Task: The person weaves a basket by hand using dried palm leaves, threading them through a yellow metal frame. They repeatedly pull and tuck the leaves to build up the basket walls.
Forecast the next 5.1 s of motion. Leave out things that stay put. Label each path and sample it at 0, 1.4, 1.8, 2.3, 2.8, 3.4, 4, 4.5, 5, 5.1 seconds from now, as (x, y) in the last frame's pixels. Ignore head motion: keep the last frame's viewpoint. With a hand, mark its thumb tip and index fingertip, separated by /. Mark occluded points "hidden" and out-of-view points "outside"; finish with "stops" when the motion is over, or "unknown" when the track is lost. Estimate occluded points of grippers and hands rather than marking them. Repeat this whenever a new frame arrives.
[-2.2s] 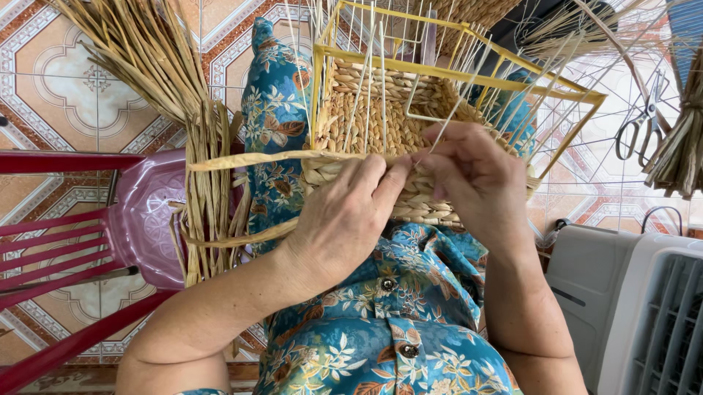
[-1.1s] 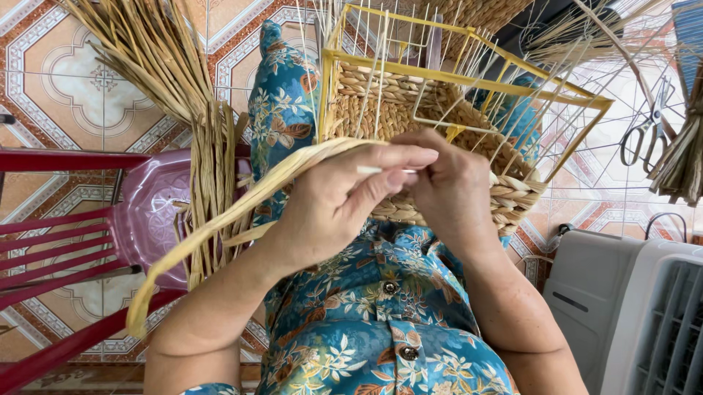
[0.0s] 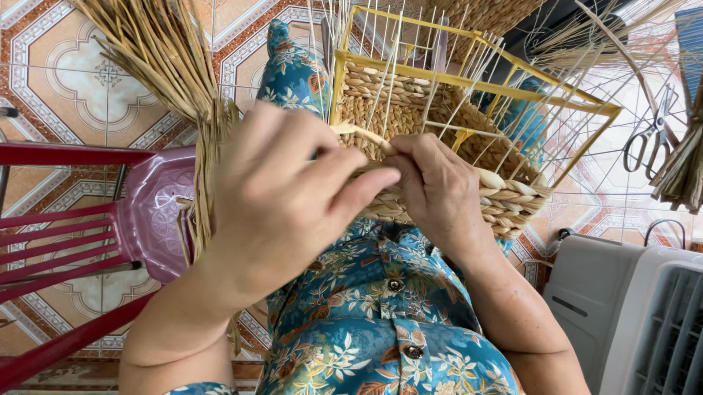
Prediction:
short dried palm leaf strand: (362, 134) hidden (230, 157) (340, 182) (331, 184) (335, 73) (279, 151) (286, 134) stops
long pale dried palm leaf strand: hidden (338, 168) (206, 120) (161, 177) (225, 149) (206, 185) (319, 200) (287, 208) stops
thin tan dried palm leaf strand: hidden hidden hidden hidden hidden hidden hidden (199, 148) (107, 134) (34, 156)
left hand: (382, 173)/(352, 152) (308, 170)/(328, 151) (364, 134)/(364, 147) (332, 163)/(319, 102) (310, 188)/(311, 147) (321, 144)/(316, 127) (285, 142)/(277, 161) (210, 151)/(202, 152) (114, 150)/(118, 149) (28, 144)/(43, 139)
right hand: (395, 154)/(396, 144) (361, 174)/(362, 147) (384, 146)/(387, 137) (363, 147)/(359, 138) (373, 146)/(377, 124) (353, 144)/(363, 125) (365, 151)/(354, 130) (469, 165)/(462, 159) (456, 169)/(451, 163) (444, 172)/(444, 154)

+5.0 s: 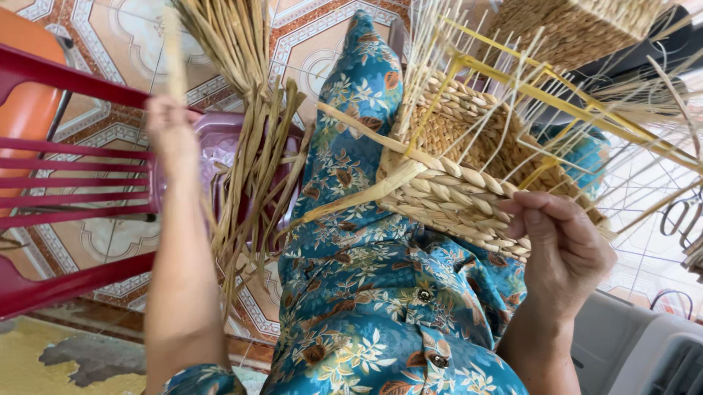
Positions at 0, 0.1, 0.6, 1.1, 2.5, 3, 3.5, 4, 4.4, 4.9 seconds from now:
short dried palm leaf strand: (366, 129) (366, 129) (366, 129) (363, 109) (376, 109) hidden hidden hidden hidden hidden
long pale dried palm leaf strand: (349, 201) (349, 201) (349, 201) (363, 204) (370, 159) (396, 132) (447, 220) (434, 294) (436, 282) (450, 288)
thin tan dried palm leaf strand: (176, 82) (116, 88) (269, 188) (275, 174) (275, 100) (343, 182) (388, 237) (419, 275) (430, 256) (439, 258)
left hand: (178, 100)/(182, 100) (115, 75)/(128, 73) (385, 232)/(400, 190) (397, 155)/(407, 132) (397, 178)/(399, 144) (416, 159)/(411, 150) (348, 23)/(348, 15) (367, 97)/(366, 74) (360, 103)/(348, 73) (557, 188)/(562, 189)
right hand: (531, 205)/(527, 198) (523, 205)/(527, 188) (428, 216)/(436, 206) (433, 153)/(443, 146) (434, 167)/(438, 154) (414, 154)/(436, 150) outside (601, 212)/(608, 209) (574, 211)/(588, 193) (581, 197)/(581, 189)

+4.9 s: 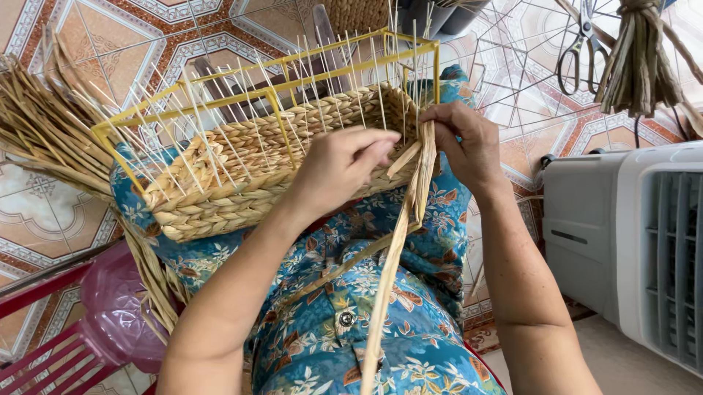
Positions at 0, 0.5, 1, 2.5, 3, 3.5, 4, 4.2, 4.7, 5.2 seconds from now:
long pale dried palm leaf strand: (389, 274) (418, 263) (393, 264) (243, 220) (133, 232) hidden hidden hidden (223, 236) (375, 153)
thin tan dried palm leaf strand: (349, 263) (422, 228) (359, 94) (217, 96) (235, 106) (310, 192) (259, 220) (177, 175) (389, 59) (202, 204)
left hand: (388, 145)/(399, 139) (451, 145)/(423, 126) (369, 124)/(358, 92) (394, 126)/(403, 126) (389, 154)/(376, 122) (268, 229)/(253, 223) (379, 158)/(380, 137) (348, 137)/(343, 127) (394, 116)/(390, 130) (372, 166)/(352, 135)
right hand: (436, 123)/(429, 117) (429, 121)/(439, 111) (416, 118)/(416, 112) (414, 125)/(414, 115) (404, 135)/(399, 131) (406, 126)/(416, 123) (402, 138)/(396, 118) (393, 146)/(390, 131) (400, 124)/(396, 118) (391, 126)/(395, 124)

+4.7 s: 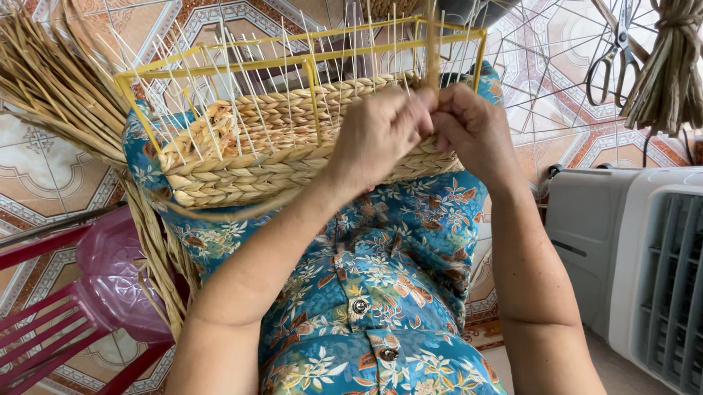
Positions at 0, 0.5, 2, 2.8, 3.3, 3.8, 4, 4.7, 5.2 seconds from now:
long pale dried palm leaf strand: (236, 212) (403, 146) hidden hidden (361, 161) (352, 137) (312, 64) (182, 159) (135, 218)
thin tan dried palm leaf strand: (432, 49) (219, 176) (256, 191) (389, 56) (352, 147) (351, 155) (350, 158) (348, 169) (184, 140)
left hand: (428, 110)/(421, 124) (400, 159)/(384, 123) (386, 183)/(380, 133) (395, 104)/(391, 110) (337, 154)/(325, 150) (344, 139)/(338, 127) (362, 122)/(351, 127) (327, 163)/(316, 157) (320, 146)/(321, 133)
right hand: (431, 119)/(428, 112) (422, 120)/(426, 118) (408, 121)/(409, 111) (406, 115)/(405, 110) (386, 124)/(387, 119) (367, 142)/(366, 126) (380, 127)/(379, 119) (375, 133)/(374, 127) (352, 155)/(350, 137)

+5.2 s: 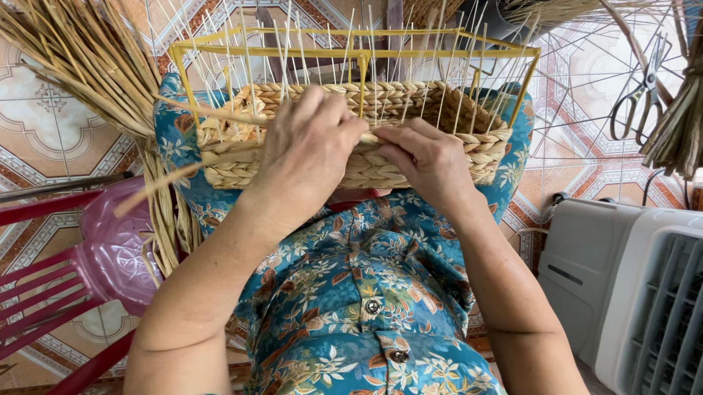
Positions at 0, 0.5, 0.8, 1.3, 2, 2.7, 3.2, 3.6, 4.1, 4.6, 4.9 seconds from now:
long pale dried palm leaf strand: (159, 187) (156, 189) (201, 246) (186, 238) (382, 45) (328, 149) (179, 103) (187, 174) (208, 220) (262, 190) (262, 190)
thin tan dried palm leaf strand: (220, 113) (419, 57) (246, 136) (235, 182) (307, 217) (318, 172) (255, 95) (387, 44) (303, 141) (249, 143) (249, 143)
wide dried palm leaf strand: hidden hidden hidden hidden hidden hidden hidden hidden hidden (149, 172) (163, 181)
left hand: (354, 137)/(358, 124) (407, 120)/(392, 125) (364, 149)/(355, 112) (342, 155)/(356, 134) (363, 112)/(365, 79) (297, 148)/(304, 149) (267, 197)/(268, 204) (361, 108)/(365, 111) (327, 142)/(309, 123) (156, 155)/(149, 153) (174, 185)/(160, 188)
right hand: (382, 150)/(383, 132) (403, 121)/(403, 114) (384, 137)/(377, 124) (397, 110)/(400, 101) (383, 123)/(390, 113) (397, 123)/(386, 104) (355, 126)/(355, 114) (380, 120)/(378, 112) (363, 134)/(359, 122) (419, 132)/(415, 130) (422, 143)/(418, 141)

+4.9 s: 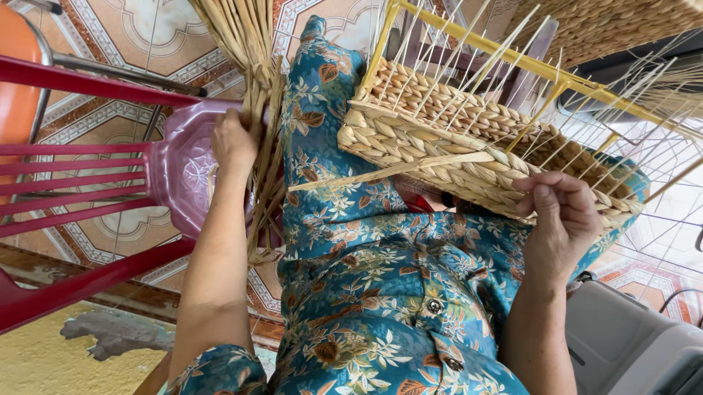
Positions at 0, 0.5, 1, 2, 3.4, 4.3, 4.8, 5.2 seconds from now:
thin tan dried palm leaf strand: (417, 126) (417, 126) (417, 126) (387, 110) (306, 117) (434, 139) (355, 111) hidden
wide dried palm leaf strand: (250, 115) (168, 185) (144, 217) (305, 181) (222, 185) (412, 167) (213, 205) (309, 136)
left hand: (256, 122)/(243, 120) (134, 110)/(141, 107) (116, 91)/(110, 66) (477, 155)/(482, 139) (438, 156)/(427, 157) (424, 129)/(422, 115) (436, 157)/(456, 130) (464, 156)/(462, 138)
right hand: (544, 185)/(542, 182) (542, 182)/(539, 181) (547, 186)/(546, 179) (498, 159)/(510, 159) (489, 156)/(493, 139) (470, 145)/(470, 135) (502, 135)/(504, 123) (456, 142)/(462, 132)

